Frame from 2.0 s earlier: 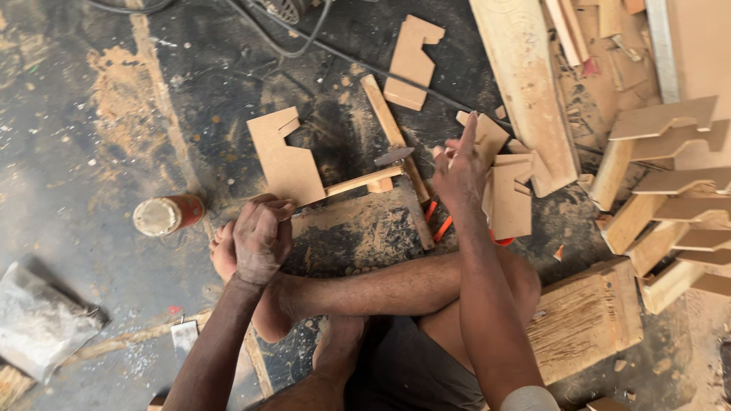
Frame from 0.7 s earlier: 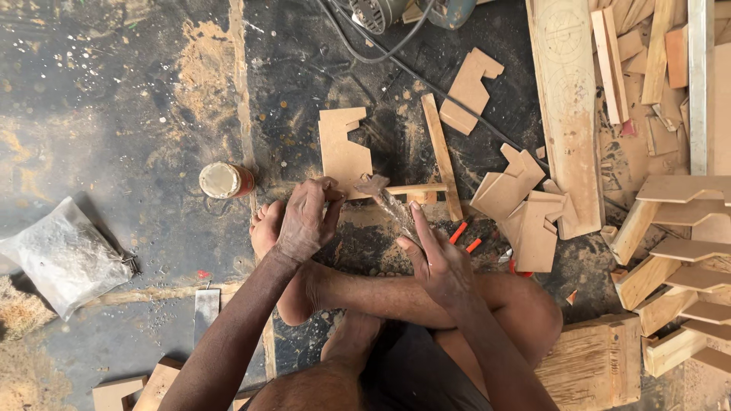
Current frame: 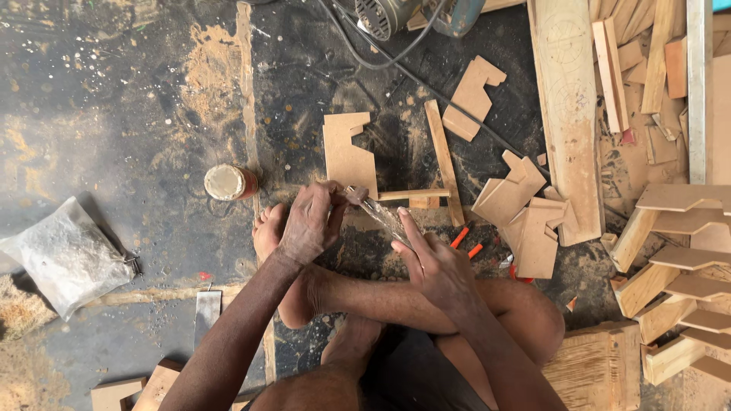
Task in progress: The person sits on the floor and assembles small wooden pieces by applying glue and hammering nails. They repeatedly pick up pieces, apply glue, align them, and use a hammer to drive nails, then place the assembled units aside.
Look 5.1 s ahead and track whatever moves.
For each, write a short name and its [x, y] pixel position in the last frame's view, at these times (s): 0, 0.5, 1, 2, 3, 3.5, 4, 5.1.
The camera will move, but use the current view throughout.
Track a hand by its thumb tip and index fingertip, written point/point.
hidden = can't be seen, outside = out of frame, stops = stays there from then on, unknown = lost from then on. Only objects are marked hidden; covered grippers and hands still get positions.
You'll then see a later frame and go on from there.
hammer with worn wooden handle: [384, 216] [393, 213] [381, 223] [386, 220] [390, 155] stops
right hand: [398, 250]/[405, 214] [402, 246]/[417, 212] [395, 257]/[403, 222] [399, 252]/[408, 218] [373, 192]/[396, 158] stops

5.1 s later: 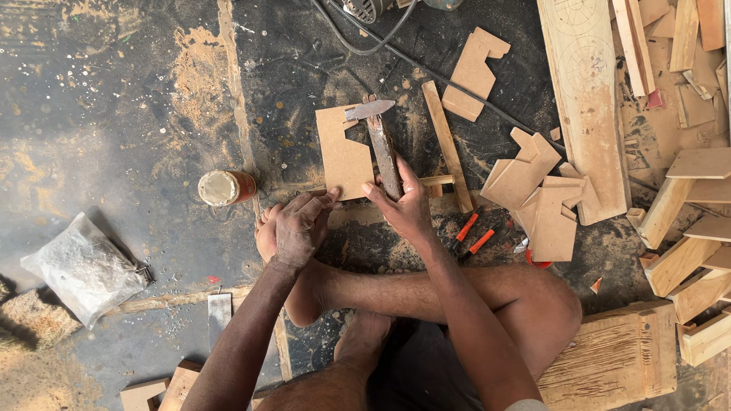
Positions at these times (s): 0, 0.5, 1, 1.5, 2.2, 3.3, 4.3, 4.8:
hammer with worn wooden handle: [382, 147] [384, 145] [384, 146] [382, 147] [378, 152] [377, 151] [385, 221] [383, 224]
left hand: [331, 205]/[336, 191] [335, 205]/[337, 193] [333, 206]/[336, 189] [334, 206]/[336, 191] [332, 208]/[335, 194] [343, 183]/[339, 167] [337, 189]/[329, 174] [339, 189]/[330, 175]
right hand: [365, 187]/[383, 151] [367, 185]/[385, 150] [370, 186]/[385, 151] [368, 188]/[384, 152] [366, 189]/[383, 154] [363, 186]/[382, 149] [396, 247]/[405, 216] [397, 250]/[403, 222]

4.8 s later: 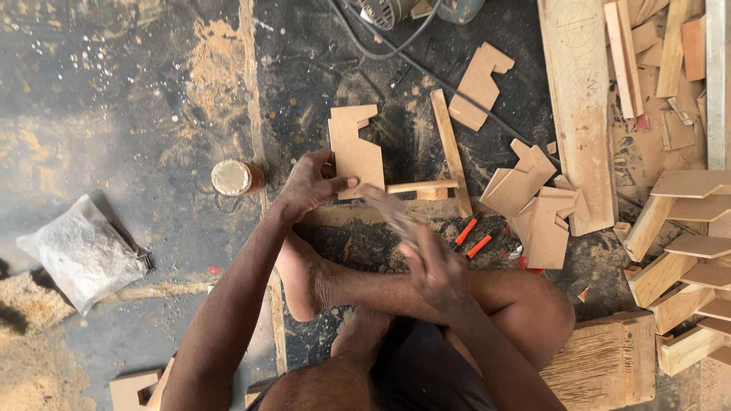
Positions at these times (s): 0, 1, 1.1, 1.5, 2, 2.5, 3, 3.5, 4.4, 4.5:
hammer with worn wooden handle: [399, 217] [410, 222] [386, 217] [389, 215] [393, 220] [392, 213] [402, 216] [416, 205] [460, 197] [459, 196]
left hand: [356, 183]/[346, 170] [358, 182]/[347, 172] [356, 182]/[348, 172] [356, 183]/[348, 170] [357, 180]/[350, 168] [356, 182]/[349, 171] [357, 181]/[351, 170] [360, 180]/[351, 169] [358, 205]/[356, 171] [357, 205]/[359, 172]
right hand: [410, 242]/[418, 216] [415, 243]/[421, 224] [400, 251]/[408, 220] [403, 248]/[414, 215] [404, 246]/[413, 216] [404, 245]/[414, 211] [410, 247]/[428, 217] [421, 235]/[438, 202] [454, 226]/[458, 199] [453, 227]/[458, 200]

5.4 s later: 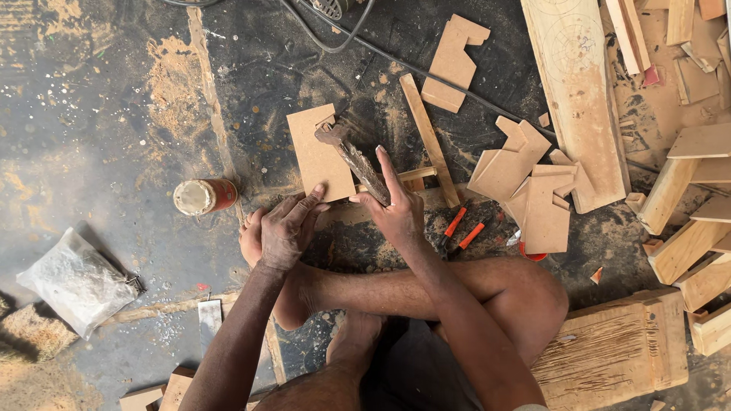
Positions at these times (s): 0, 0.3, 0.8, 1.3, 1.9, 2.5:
hammer with worn wooden handle: [359, 163] [357, 161] [356, 165] [384, 191] [399, 199] [410, 181]
left hand: [325, 209]/[321, 185] [325, 209]/[320, 184] [293, 225]/[275, 199] [99, 306]/[92, 296] [109, 296]/[113, 293] [134, 265]/[120, 264]
right hand: [354, 197]/[383, 151] [357, 192]/[380, 148] [353, 200]/[379, 155] [368, 224]/[400, 180] [384, 235]/[425, 192] [396, 216]/[432, 175]

